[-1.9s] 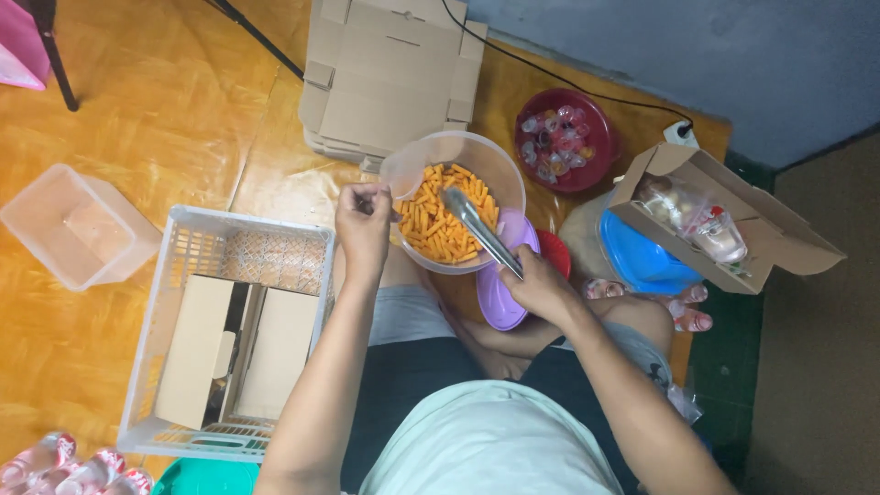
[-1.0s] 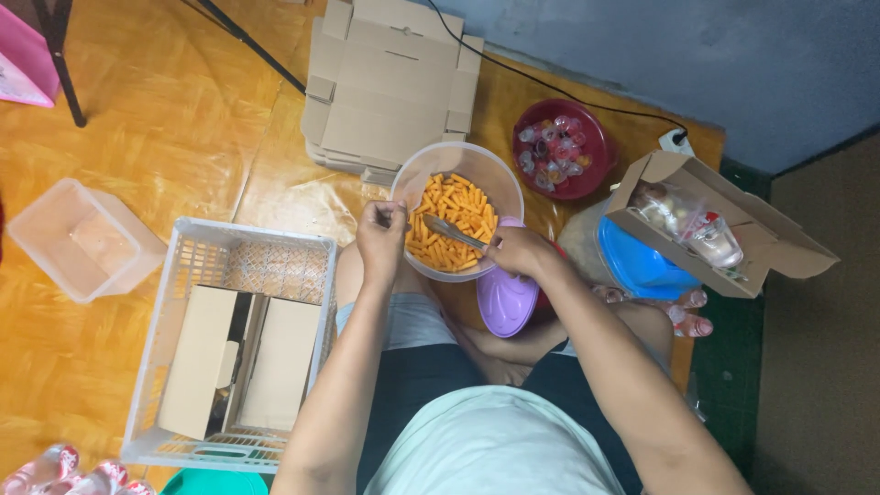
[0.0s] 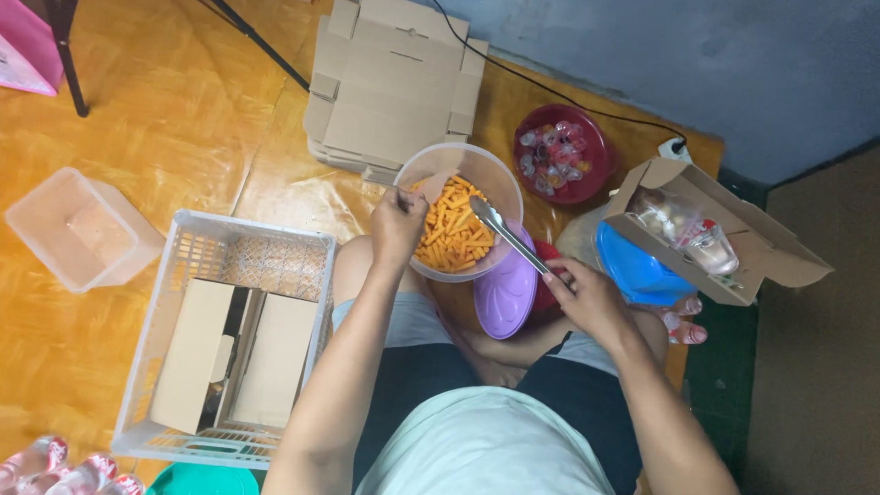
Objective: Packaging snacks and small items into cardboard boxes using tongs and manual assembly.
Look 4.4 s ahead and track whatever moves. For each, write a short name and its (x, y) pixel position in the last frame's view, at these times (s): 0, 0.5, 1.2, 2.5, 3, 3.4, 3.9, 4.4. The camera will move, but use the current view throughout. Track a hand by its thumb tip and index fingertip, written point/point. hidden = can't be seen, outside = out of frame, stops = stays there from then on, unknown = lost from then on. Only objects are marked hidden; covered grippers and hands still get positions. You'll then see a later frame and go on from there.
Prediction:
metal tongs: (514, 242) (530, 253) (515, 253) (518, 238) (517, 234) (510, 249) (504, 245) (478, 234)
small clear plastic snack bag: (435, 188) (448, 206) (451, 211) (438, 200) (440, 203) (440, 205) (426, 196) (426, 196)
left hand: (419, 197)/(413, 205) (434, 213)/(428, 219) (436, 213)/(434, 220) (427, 208)/(420, 217) (432, 213)/(426, 219) (429, 212)/(424, 219) (413, 209)/(409, 215) (414, 210)/(410, 217)
right hand: (545, 281)/(546, 267) (557, 296)/(560, 279) (535, 293)/(543, 271) (542, 253)/(541, 244) (545, 277)/(549, 257) (536, 289)/(540, 264) (523, 262)/(530, 253) (493, 247)/(502, 243)

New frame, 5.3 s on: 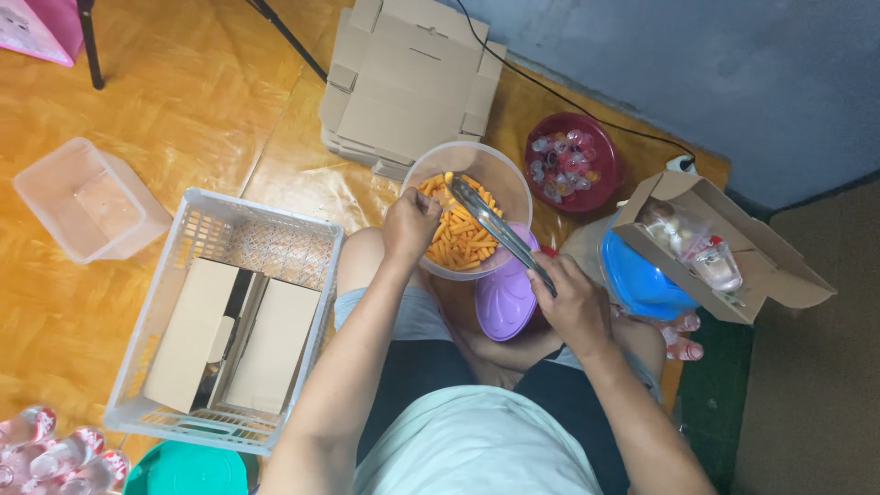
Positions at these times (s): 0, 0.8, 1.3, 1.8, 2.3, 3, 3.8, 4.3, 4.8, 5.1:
metal tongs: (503, 235) (503, 242) (476, 239) (524, 232) (496, 235) (507, 247) (462, 239) (505, 231) (503, 239) (502, 245)
small clear plastic snack bag: (443, 197) (436, 190) (434, 190) (437, 190) (441, 197) (428, 191) (424, 190) (430, 195) (448, 197) (449, 204)
left hand: (435, 205)/(429, 212) (422, 197)/(418, 205) (420, 197)/(416, 206) (424, 199)/(417, 208) (426, 200)/(419, 209) (415, 197)/(410, 204) (410, 197)/(405, 206) (415, 200)/(410, 208) (435, 206)/(428, 213) (436, 205)/(429, 214)
right hand: (528, 274)/(531, 257) (525, 266)/(531, 259) (496, 250)/(498, 250) (552, 271)/(553, 255) (519, 271)/(525, 253) (524, 273)/(529, 265) (482, 251)/(484, 250) (537, 265)/(535, 255) (529, 278)/(533, 263) (527, 283)/(535, 263)

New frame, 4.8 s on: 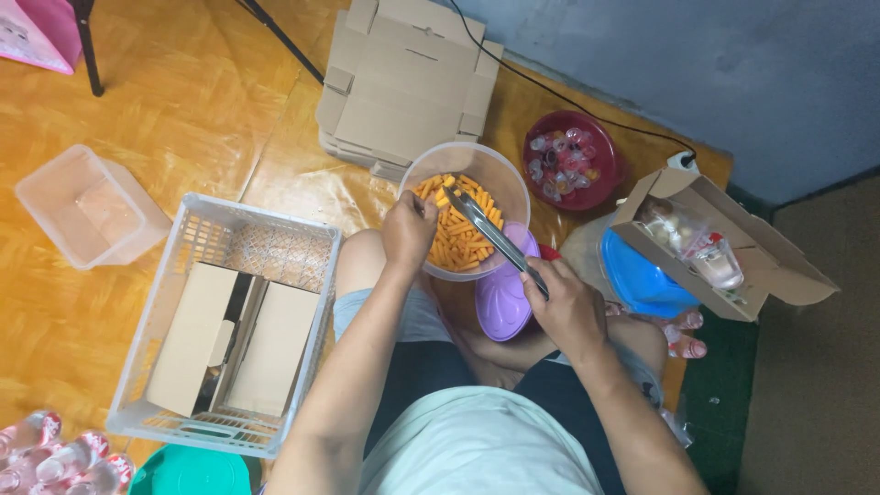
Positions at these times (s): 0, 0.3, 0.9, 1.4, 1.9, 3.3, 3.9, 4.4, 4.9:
metal tongs: (498, 239) (496, 245) (514, 243) (459, 233) (478, 229) (536, 233) (459, 240) (443, 221) (488, 225)
small clear plastic snack bag: (443, 198) (444, 205) (428, 192) (415, 183) (418, 184) (441, 193) (413, 182) (399, 177) (405, 175)
left hand: (430, 207)/(424, 214) (431, 206)/(424, 215) (407, 197)/(403, 203) (398, 193)/(393, 200) (402, 191)/(398, 202) (412, 177)/(414, 181) (392, 184)/(392, 187) (379, 176)/(381, 179) (391, 178)/(390, 185)
right hand: (524, 277)/(528, 263) (522, 283)/(530, 263) (534, 281)/(540, 262) (474, 249)/(482, 243) (501, 255)/(503, 247) (546, 272)/(557, 253) (482, 261)/(486, 254) (471, 246)/(469, 231) (510, 257)/(512, 244)

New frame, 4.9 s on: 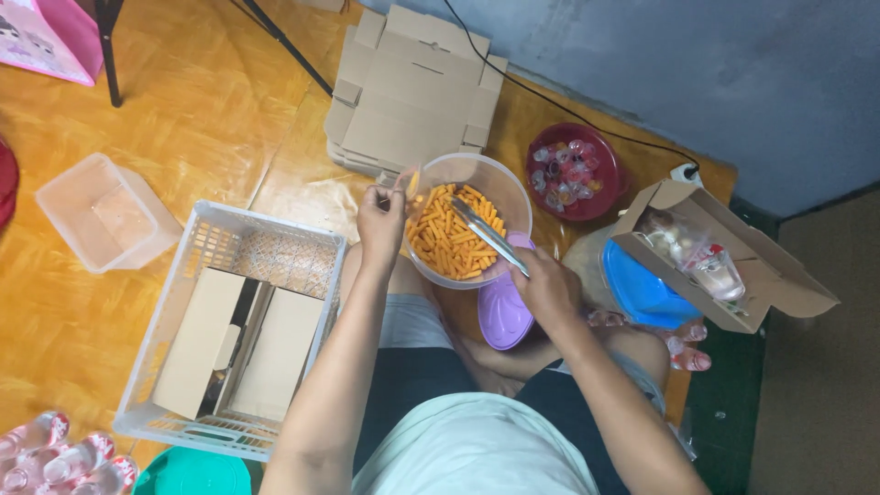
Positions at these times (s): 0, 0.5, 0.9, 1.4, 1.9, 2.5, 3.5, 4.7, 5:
metal tongs: (492, 238) (513, 256) (530, 250) (536, 253) (544, 216) (554, 215) (523, 232) (511, 199) (498, 204)
small clear plastic snack bag: (411, 188) (448, 205) (452, 207) (444, 203) (468, 212) (493, 236) (417, 217) (480, 260) (461, 255)
left hand: (398, 191)/(397, 198) (436, 207)/(431, 212) (436, 209)/(430, 216) (429, 197)/(431, 207) (440, 207)/(438, 215) (464, 223)/(459, 229) (399, 205)/(408, 199) (479, 273)/(474, 263) (449, 262)/(449, 266)
right hand: (514, 270)/(516, 257) (538, 298)/(540, 277) (549, 297)/(557, 274) (549, 298)/(559, 276) (564, 271)/(565, 262) (518, 249)/(529, 254) (523, 270)/(529, 272) (485, 261)/(496, 253) (480, 261)/(493, 258)

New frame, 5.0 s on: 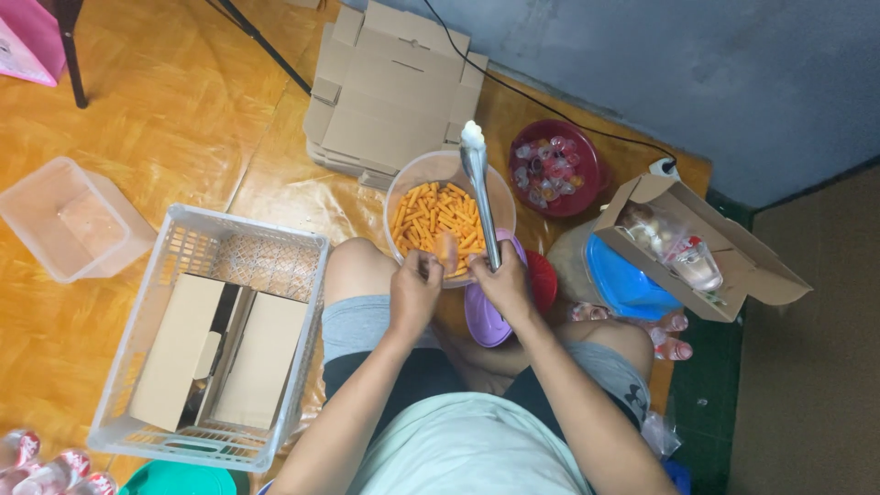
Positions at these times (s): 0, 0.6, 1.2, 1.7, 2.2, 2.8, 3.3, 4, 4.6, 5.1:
metal tongs: (483, 201) (453, 229) (443, 220) (477, 231) (500, 264) (510, 262) (515, 253) (525, 252) (555, 246) (554, 268)
small clear plastic snack bag: (447, 253) (409, 247) (404, 238) (411, 226) (433, 217) (442, 221) (445, 210) (454, 218) (446, 211) (441, 214)
left hand: (436, 261)/(435, 265) (400, 251)/(401, 256) (407, 252)/(403, 256) (417, 239)/(412, 244) (432, 235)/(426, 235) (437, 224)/(429, 225) (441, 218)/(435, 216) (442, 209)/(439, 213) (434, 204)/(431, 205) (429, 213)/(425, 211)
right hand: (466, 259)/(479, 256) (471, 260)/(477, 247) (457, 245)/(462, 246) (496, 268)/(496, 253) (522, 308)/(522, 280) (537, 299)/(539, 271) (557, 293)/(553, 267) (579, 287)/(570, 259) (590, 290)/(587, 254) (557, 305)/(567, 292)

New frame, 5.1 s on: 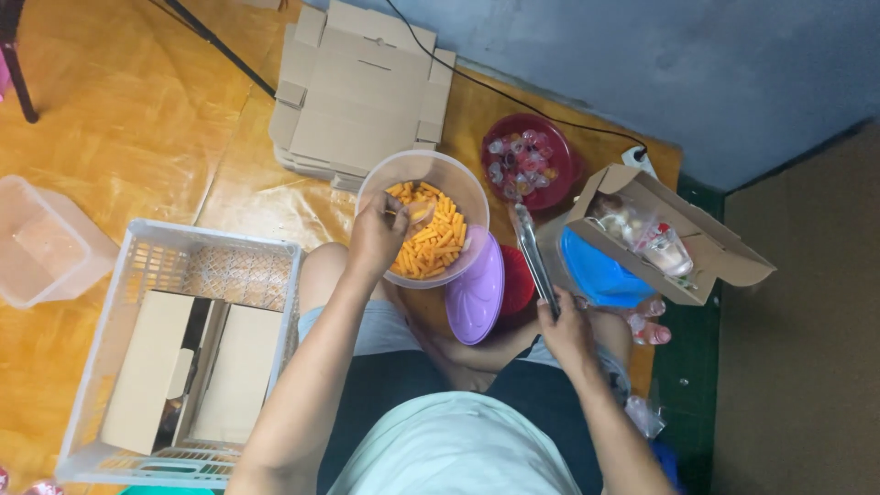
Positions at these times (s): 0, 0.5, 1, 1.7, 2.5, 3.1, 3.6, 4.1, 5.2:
metal tongs: (535, 263) (512, 268) (519, 271) stops
small clear plastic snack bag: (418, 214) (440, 244) (469, 337) (489, 342) (504, 349) (514, 349) (510, 352) (505, 362) (606, 210)
left hand: (406, 214)/(402, 212) (421, 230)/(417, 229) (459, 314)/(460, 314) (474, 327)/(480, 325) (495, 334)/(496, 331) (499, 335)/(503, 338) (503, 341)/(509, 342) (497, 349)/(499, 352) (444, 326)/(448, 329)
right hand: (539, 299)/(550, 285) (506, 313)/(520, 294) (486, 329)/(492, 306) (515, 344)/(517, 341) (524, 347)/(530, 339) (545, 356)/(549, 353) (533, 359)/(535, 332) (521, 364)/(523, 358) (640, 226)/(643, 221)

